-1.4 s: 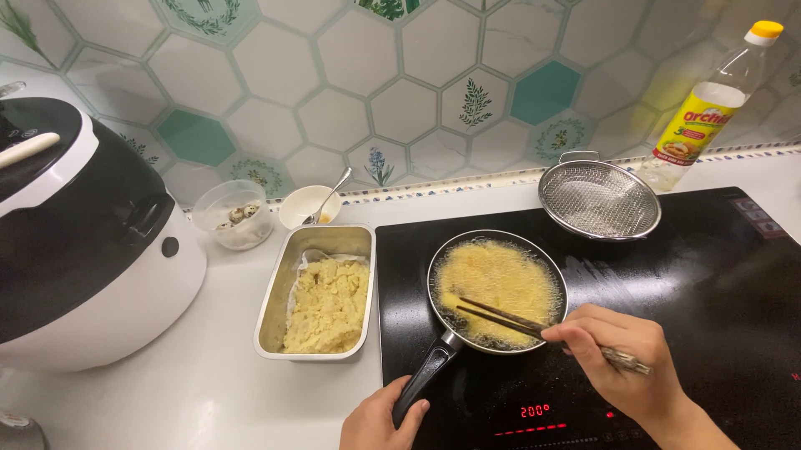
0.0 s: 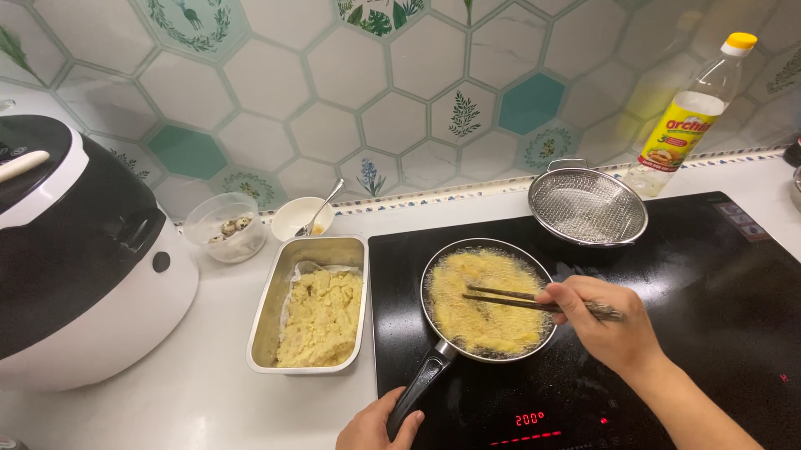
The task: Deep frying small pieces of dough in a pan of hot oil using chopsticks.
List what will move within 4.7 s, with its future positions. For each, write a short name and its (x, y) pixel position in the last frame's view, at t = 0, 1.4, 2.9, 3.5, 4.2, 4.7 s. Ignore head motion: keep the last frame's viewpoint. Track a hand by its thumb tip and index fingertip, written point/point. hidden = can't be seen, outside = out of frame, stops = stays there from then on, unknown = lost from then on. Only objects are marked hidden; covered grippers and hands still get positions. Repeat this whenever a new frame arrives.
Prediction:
pair of dark chopsticks: (542, 302) (558, 270) (591, 265) (570, 281) (577, 266) (588, 268)
right hand: (553, 290)/(544, 296) (562, 270)/(557, 266) (631, 235)/(603, 258) (573, 272)/(571, 277) (608, 243)/(588, 257) (604, 256)/(591, 259)

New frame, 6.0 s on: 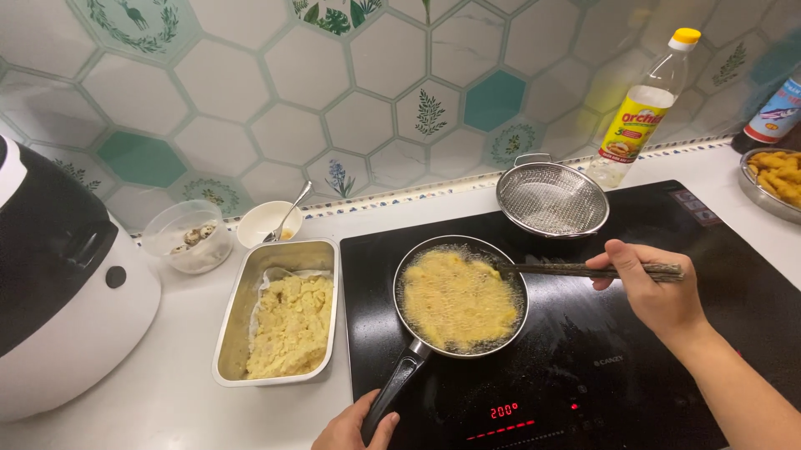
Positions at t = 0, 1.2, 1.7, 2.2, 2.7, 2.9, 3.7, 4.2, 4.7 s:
pair of dark chopsticks: (591, 270) (540, 287) (532, 317) (544, 315) (514, 298) (520, 287) (501, 304) (527, 275) (512, 286)
right hand: (610, 248)/(595, 262) (542, 291)/(538, 280) (538, 323)/(532, 313) (543, 319)/(538, 307) (523, 291)/(513, 292) (552, 255)/(532, 275) (497, 313)/(495, 305) (562, 243)/(538, 265) (515, 269)/(512, 280)

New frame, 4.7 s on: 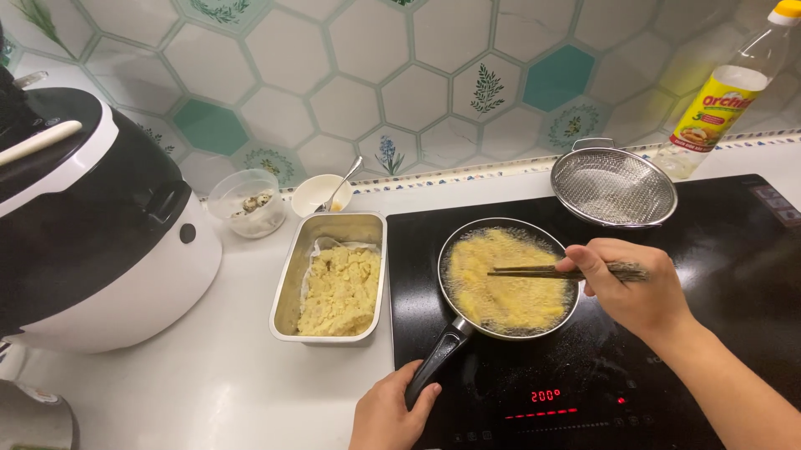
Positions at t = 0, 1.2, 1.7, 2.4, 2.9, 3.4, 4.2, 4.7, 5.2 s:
pair of dark chopsticks: (566, 271) (530, 275) (565, 262) (600, 277) (606, 287) (592, 301) (541, 259) (551, 245) (568, 233)
right hand: (571, 254)/(565, 265) (539, 261)/(531, 270) (579, 240)/(566, 256) (607, 258)/(601, 270) (615, 262)/(608, 276) (595, 291)/(590, 292) (546, 251)/(539, 255) (552, 236)/(546, 238) (571, 231)/(565, 226)

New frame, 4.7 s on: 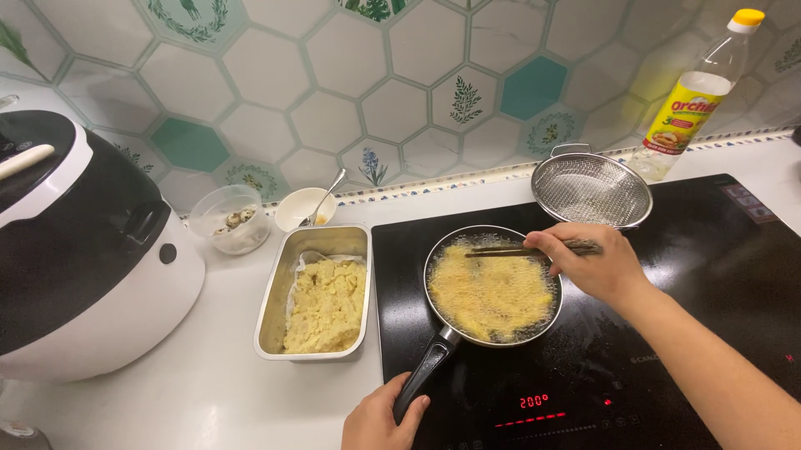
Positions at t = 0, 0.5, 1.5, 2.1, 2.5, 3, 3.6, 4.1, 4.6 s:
pair of dark chopsticks: (533, 251) (549, 239) (579, 262) (626, 280) (632, 291) (605, 301) (601, 324) (610, 296) (613, 289)
batch of small yellow dough pieces: (492, 289) (492, 289) (493, 287) (501, 289) (509, 289) (489, 279) (498, 281) stops
right hand: (534, 243)/(528, 244) (552, 237)/(545, 232) (577, 248)/(574, 253) (629, 259)/(625, 268) (637, 276)/(633, 276) (616, 299)/(606, 295) (601, 330)/(597, 326) (651, 254)/(624, 282) (656, 254)/(626, 278)

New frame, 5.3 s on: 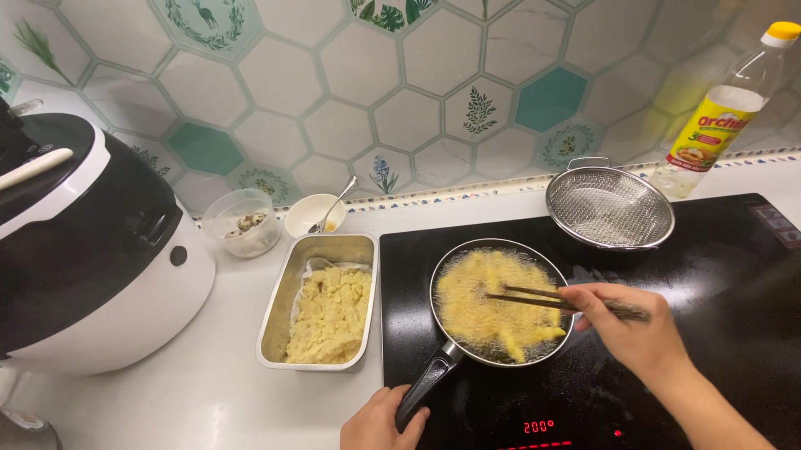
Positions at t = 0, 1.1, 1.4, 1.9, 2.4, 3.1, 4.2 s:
pair of dark chopsticks: (566, 301) (573, 299) (578, 303) (603, 312) (622, 311) (569, 307) (543, 278)
left hand: (423, 415)/(411, 385) (422, 413)/(412, 387) (421, 418)/(409, 385) outside (520, 430)/(488, 425) (428, 409)/(403, 389) (424, 410)/(405, 391)
right hand: (577, 297)/(569, 289) (580, 302)/(575, 292) (576, 302)/(576, 294) (615, 304)/(605, 301) (636, 304)/(623, 300) (576, 312)/(570, 296) (552, 273)/(542, 266)

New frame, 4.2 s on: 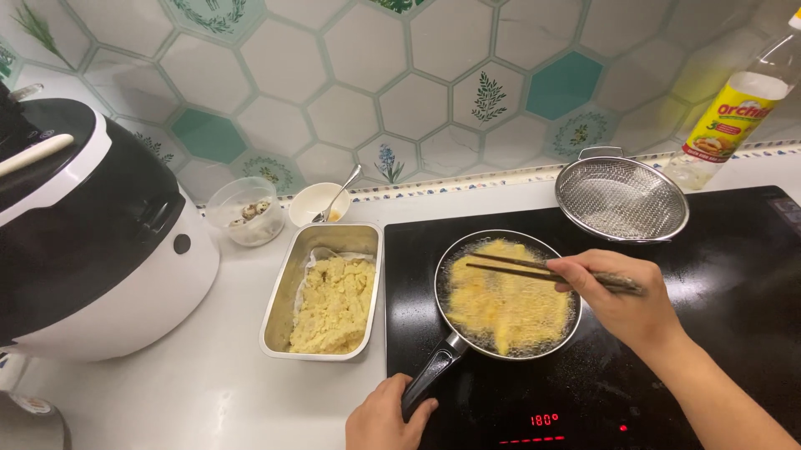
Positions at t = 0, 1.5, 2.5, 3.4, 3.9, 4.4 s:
pair of dark chopsticks: (554, 274) (535, 243) (610, 272) (591, 282) (585, 310) (613, 290)
right hand: (564, 269)/(553, 262) (549, 229)/(536, 234) (616, 267)/(606, 263) (589, 285)/(581, 277) (580, 316)/(577, 313) (641, 271)/(619, 279)

